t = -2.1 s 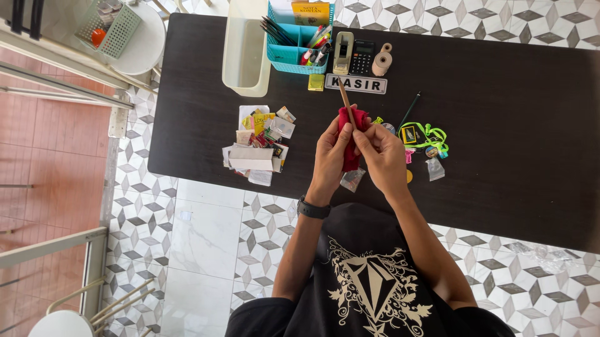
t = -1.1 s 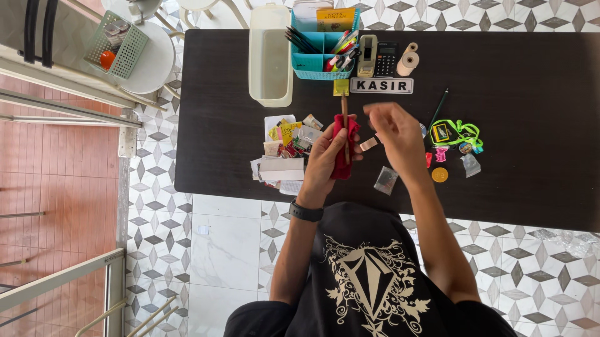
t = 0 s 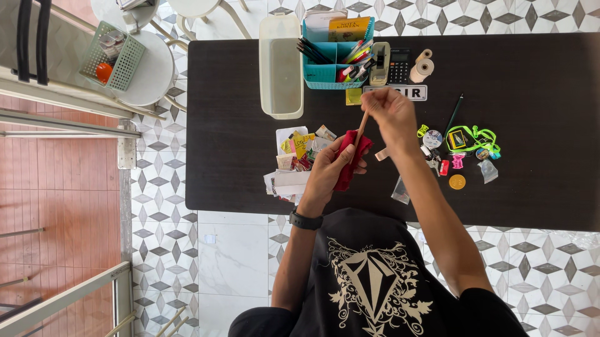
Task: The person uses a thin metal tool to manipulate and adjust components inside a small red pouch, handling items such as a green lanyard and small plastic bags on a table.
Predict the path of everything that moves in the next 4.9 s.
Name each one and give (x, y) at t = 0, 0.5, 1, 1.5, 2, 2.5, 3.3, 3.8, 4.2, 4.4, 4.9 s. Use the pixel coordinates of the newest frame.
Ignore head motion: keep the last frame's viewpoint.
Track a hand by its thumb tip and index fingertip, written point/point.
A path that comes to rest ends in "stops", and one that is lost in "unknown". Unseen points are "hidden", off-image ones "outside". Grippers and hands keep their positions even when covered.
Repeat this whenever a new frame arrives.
red cloth: (352, 157) (356, 160) (358, 167) (355, 169) (350, 166) (356, 164) (343, 146) (360, 150) (368, 158) (362, 152) (358, 156)
light brown wooden pencil: (363, 124) (371, 123) (378, 126) (373, 130) (372, 127) (377, 118) (364, 146) (362, 135) (371, 128) (362, 139) (360, 136)
left hand: (351, 145)/(361, 134) (359, 150)/(367, 137) (363, 158)/(372, 145) (360, 160)/(370, 148) (350, 151)/(364, 148) (360, 153)/(370, 142) (326, 133)/(339, 117) (359, 140)/(363, 119) (369, 149)/(371, 131) (361, 141)/(364, 122) (360, 144)/(364, 127)
right hand: (364, 96)/(364, 98) (365, 89)/(380, 98) (373, 88)/(391, 102) (366, 92)/(387, 106) (381, 109)/(380, 116) (379, 96)/(386, 99) (379, 161)/(384, 159) (365, 162)/(367, 165) (375, 156)/(372, 163) (368, 167)/(368, 173) (361, 164)/(370, 170)

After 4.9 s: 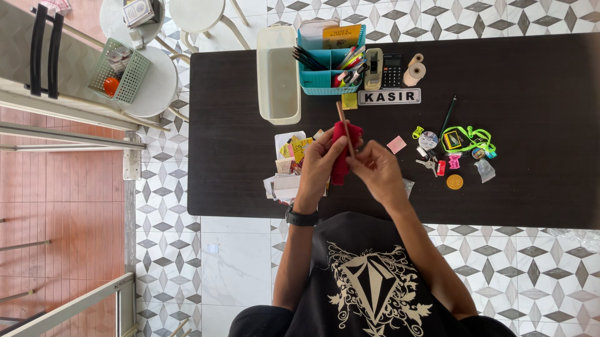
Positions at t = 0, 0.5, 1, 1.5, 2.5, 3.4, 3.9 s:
red cloth: (344, 150) (346, 153) (351, 154) (361, 152) (391, 152) (382, 137) (378, 144)
light brown wooden pencil: (346, 131) (349, 133) (355, 139) (366, 152) (392, 126) (391, 150) (379, 122)
left hand: (345, 138)/(349, 122) (347, 142)/(355, 125) (354, 144)/(358, 126) (359, 137)/(369, 121) (395, 138)/(398, 118) (382, 124)/(382, 105) (380, 129)/(385, 112)
right hand: (348, 158)/(358, 164) (362, 157)/(351, 169) (358, 167)/(370, 168) (379, 170)/(370, 182) (407, 152)/(398, 165) (400, 168)/(403, 177) (418, 116)/(411, 128)

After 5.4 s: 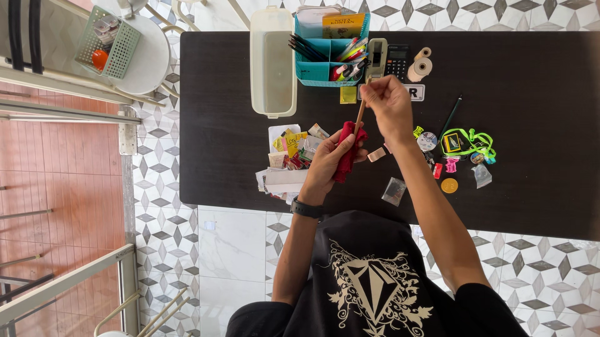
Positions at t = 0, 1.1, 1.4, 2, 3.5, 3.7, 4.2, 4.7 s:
red cloth: (348, 151) (317, 135) (298, 116) (284, 105) (407, 159) (413, 160) (463, 150) (485, 150)
light brown wooden pencil: (362, 109) (335, 75) (326, 60) hidden hidden hidden hidden hidden
dark green pencil: (450, 118) (450, 118) (450, 118) (450, 118) (453, 112) (454, 111) (510, 157) (530, 161)
left hand: (349, 136)/(361, 126) (316, 120)/(323, 112) (290, 101)/(300, 94) (274, 89)/(285, 86) (404, 152)/(406, 142) (418, 155)/(411, 143) (462, 146)/(466, 129) (474, 146)/(480, 122)
right hand: (363, 87)/(368, 90) (332, 73)/(336, 73) (321, 50)/(323, 52) (328, 63)/(325, 60) (433, 124)/(442, 128) (439, 114)/(442, 120) (490, 175)/(488, 176) (502, 179)/(501, 185)

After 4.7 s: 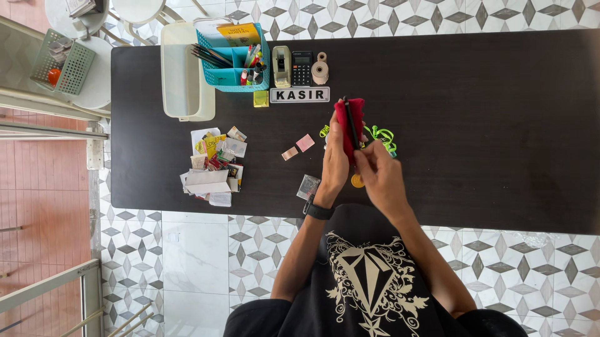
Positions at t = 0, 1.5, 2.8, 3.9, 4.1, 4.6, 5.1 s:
red cloth: (350, 128) (354, 125) (336, 153) (319, 147) (314, 144) (312, 146) (293, 141)
dark green pencil: (352, 128) (359, 132) (334, 156) (312, 148) (314, 163) (293, 137) (268, 145)
left hand: (336, 124)/(345, 103) (346, 127)/(351, 108) (328, 137)/(347, 138) (307, 124)/(327, 132) (299, 122)/(316, 126) (303, 124)/(323, 131) (282, 119)/(299, 124)
right hand: (357, 153)/(360, 159) (360, 152)/(361, 158) (347, 166)/(346, 176) (340, 159)/(341, 165) (333, 177)/(340, 176) (328, 147)/(319, 150) (302, 162)/(308, 161)

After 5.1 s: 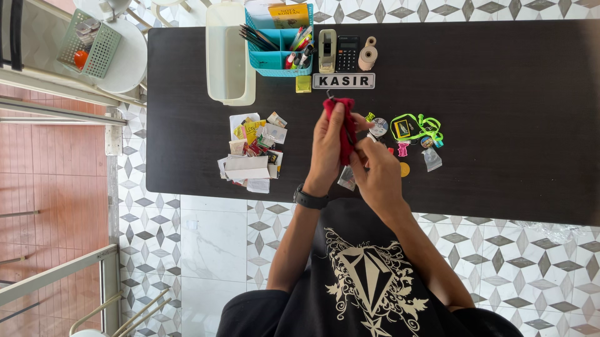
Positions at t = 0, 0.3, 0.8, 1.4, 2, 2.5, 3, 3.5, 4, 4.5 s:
red cloth: (343, 129) (338, 132) (327, 133) (291, 127) (286, 126) (296, 130) (295, 127) (296, 130) (327, 137) (329, 137)
dark green pencil: (346, 128) (340, 127) (323, 117) (303, 145) (294, 141) (287, 103) (293, 122) (299, 134) (310, 107) (329, 132)
left hand: (335, 107)/(350, 113) (328, 107)/(345, 110) (326, 110)/(338, 112) (281, 105)/(300, 112) (279, 102)/(298, 107) (289, 110)/(306, 114) (291, 107)/(305, 110) (283, 105)/(301, 109) (325, 118)/(340, 120) (323, 119)/(338, 117)
right hand: (350, 151)/(356, 151) (357, 138)/(351, 146) (334, 143)/(335, 143) (323, 154)/(312, 170) (301, 166)/(305, 152) (302, 135)/(305, 138) (308, 148)/(315, 151) (312, 154)/(312, 162) (325, 136)/(333, 137) (343, 157)/(341, 163)

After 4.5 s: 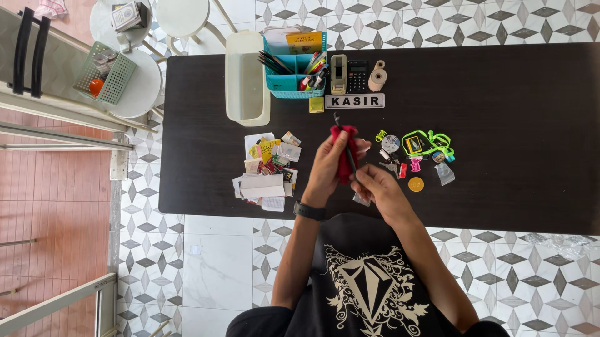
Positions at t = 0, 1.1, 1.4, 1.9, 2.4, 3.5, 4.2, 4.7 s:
red cloth: (345, 153) (353, 169) (347, 169) (347, 173) (345, 168) (335, 152) (337, 154) (347, 157)
dark green pencil: (346, 148) (360, 124) (352, 134) (364, 117) (372, 102) (347, 168) (340, 146) (340, 132)
left hand: (340, 135)/(353, 133) (356, 150)/(365, 157) (350, 150)/(360, 156) (345, 151)/(358, 157) (340, 146)/(354, 147) (323, 135)/(339, 125) (328, 134)/(344, 127) (342, 140)/(356, 133)
right hand: (360, 170)/(358, 177) (351, 116)/(362, 121) (346, 127)/(352, 131) (367, 105)/(357, 107) (380, 94)/(377, 92) (356, 181)/(358, 189) (358, 164)/(349, 174) (356, 160)/(353, 161)

